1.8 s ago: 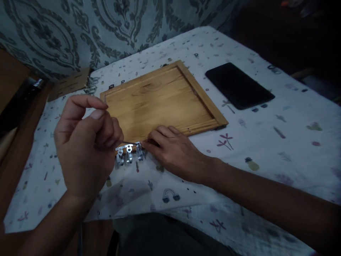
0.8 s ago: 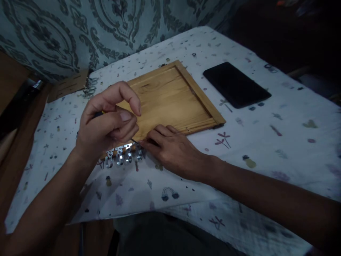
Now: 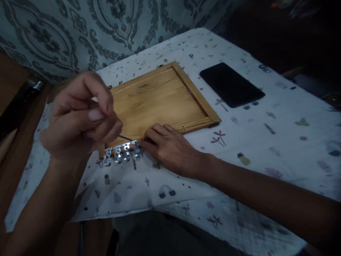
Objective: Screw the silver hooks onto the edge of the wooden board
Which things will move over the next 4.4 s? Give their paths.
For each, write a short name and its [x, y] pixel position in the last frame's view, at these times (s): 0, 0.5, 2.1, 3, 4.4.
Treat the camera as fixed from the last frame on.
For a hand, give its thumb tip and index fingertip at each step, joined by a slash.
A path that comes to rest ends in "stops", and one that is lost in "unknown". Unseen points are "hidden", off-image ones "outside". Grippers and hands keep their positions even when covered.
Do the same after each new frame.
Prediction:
yellow and black screwdriver: [120, 137] [121, 140] [95, 132] [88, 145] [90, 131]
left hand: [114, 114]/[121, 114] [112, 110]/[107, 111] [124, 115]/[124, 113] [108, 116]/[119, 120] [122, 101]/[121, 124]

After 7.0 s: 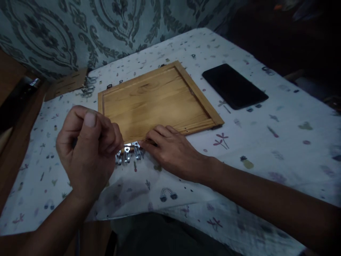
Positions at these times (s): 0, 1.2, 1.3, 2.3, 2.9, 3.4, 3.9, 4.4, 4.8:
yellow and black screwdriver: [126, 144] [93, 144] [91, 143] [68, 136] [134, 132] [139, 131] [138, 132] [136, 131] [142, 127]
silver hook: hidden hidden hidden hidden hidden hidden hidden [80, 95] [104, 90]
right hand: [148, 149]/[140, 142] [149, 147]/[139, 139] [149, 147]/[139, 139] [117, 134]/[125, 152] [119, 117]/[128, 127] [124, 116]/[133, 127] [124, 115]/[132, 127] [122, 115]/[131, 128] [123, 116]/[128, 117]

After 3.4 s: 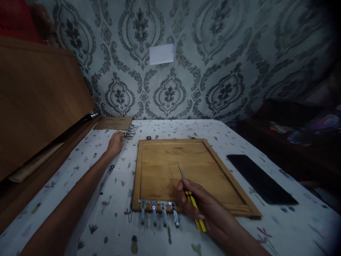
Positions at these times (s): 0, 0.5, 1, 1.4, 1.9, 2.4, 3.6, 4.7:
yellow and black screwdriver: [191, 199] [192, 200] [191, 199] [199, 198] [224, 238] [218, 242] [212, 235] [220, 240]
silver hook: hidden hidden [126, 135] [154, 144] [191, 203] [190, 215] [188, 213] [187, 214]
right hand: [182, 180]/[180, 190] [182, 180]/[179, 190] [184, 181]/[180, 190] [186, 183]/[180, 180] [200, 222]/[196, 218] [195, 227]/[197, 233] [188, 222]/[192, 230] [197, 220]/[193, 227]

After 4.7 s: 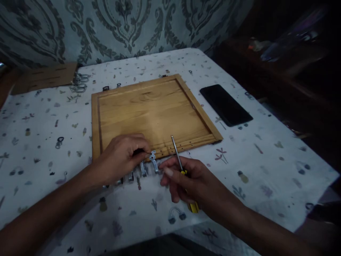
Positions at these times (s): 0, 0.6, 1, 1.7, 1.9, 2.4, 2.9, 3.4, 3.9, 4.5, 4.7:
yellow and black screwdriver: [184, 174] [205, 178] [210, 148] [196, 120] [183, 126] [181, 131] [180, 130] [181, 136] [180, 144] [181, 140] [181, 140]
right hand: [161, 166]/[160, 169] [206, 166]/[189, 159] [182, 149]/[174, 152] [255, 47]/[196, 124] [219, 67]/[185, 139] [193, 95]/[182, 148] [198, 96]/[183, 148] [197, 108]/[184, 152] [196, 116]/[182, 158] [206, 107]/[184, 154] [203, 107]/[185, 154]

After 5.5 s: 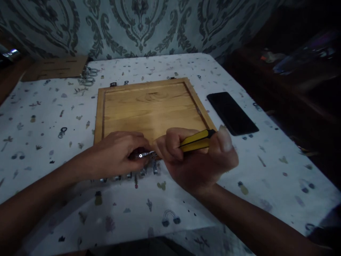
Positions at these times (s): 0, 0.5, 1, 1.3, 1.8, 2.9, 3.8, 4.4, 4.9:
yellow and black screwdriver: [188, 144] [190, 142] [192, 139] [199, 138] [208, 140] [201, 146] [192, 152] [187, 154] [191, 148]
left hand: [148, 158]/[150, 158] [155, 171]/[151, 160] [157, 173]/[148, 160] [157, 173]/[146, 161] [157, 171]/[146, 161] [148, 179]/[148, 176] outside unknown
right hand: [211, 111]/[189, 159] [202, 109]/[192, 157] [206, 111]/[191, 154] [223, 111]/[202, 149] unknown

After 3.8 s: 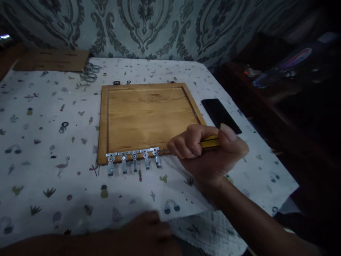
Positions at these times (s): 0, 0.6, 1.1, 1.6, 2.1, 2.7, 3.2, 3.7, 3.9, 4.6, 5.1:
yellow and black screwdriver: [205, 143] [201, 145] [205, 140] [209, 143] [209, 143] [212, 145] [216, 145] [216, 143] [212, 145] stops
right hand: [244, 111]/[207, 154] [226, 120]/[203, 155] [229, 119]/[203, 154] [226, 120]/[201, 151] [223, 119]/[200, 153] [228, 119]/[203, 155] [241, 120]/[208, 155] [234, 120]/[210, 156] [232, 116]/[210, 155] [241, 113]/[211, 155] [235, 114]/[210, 154]

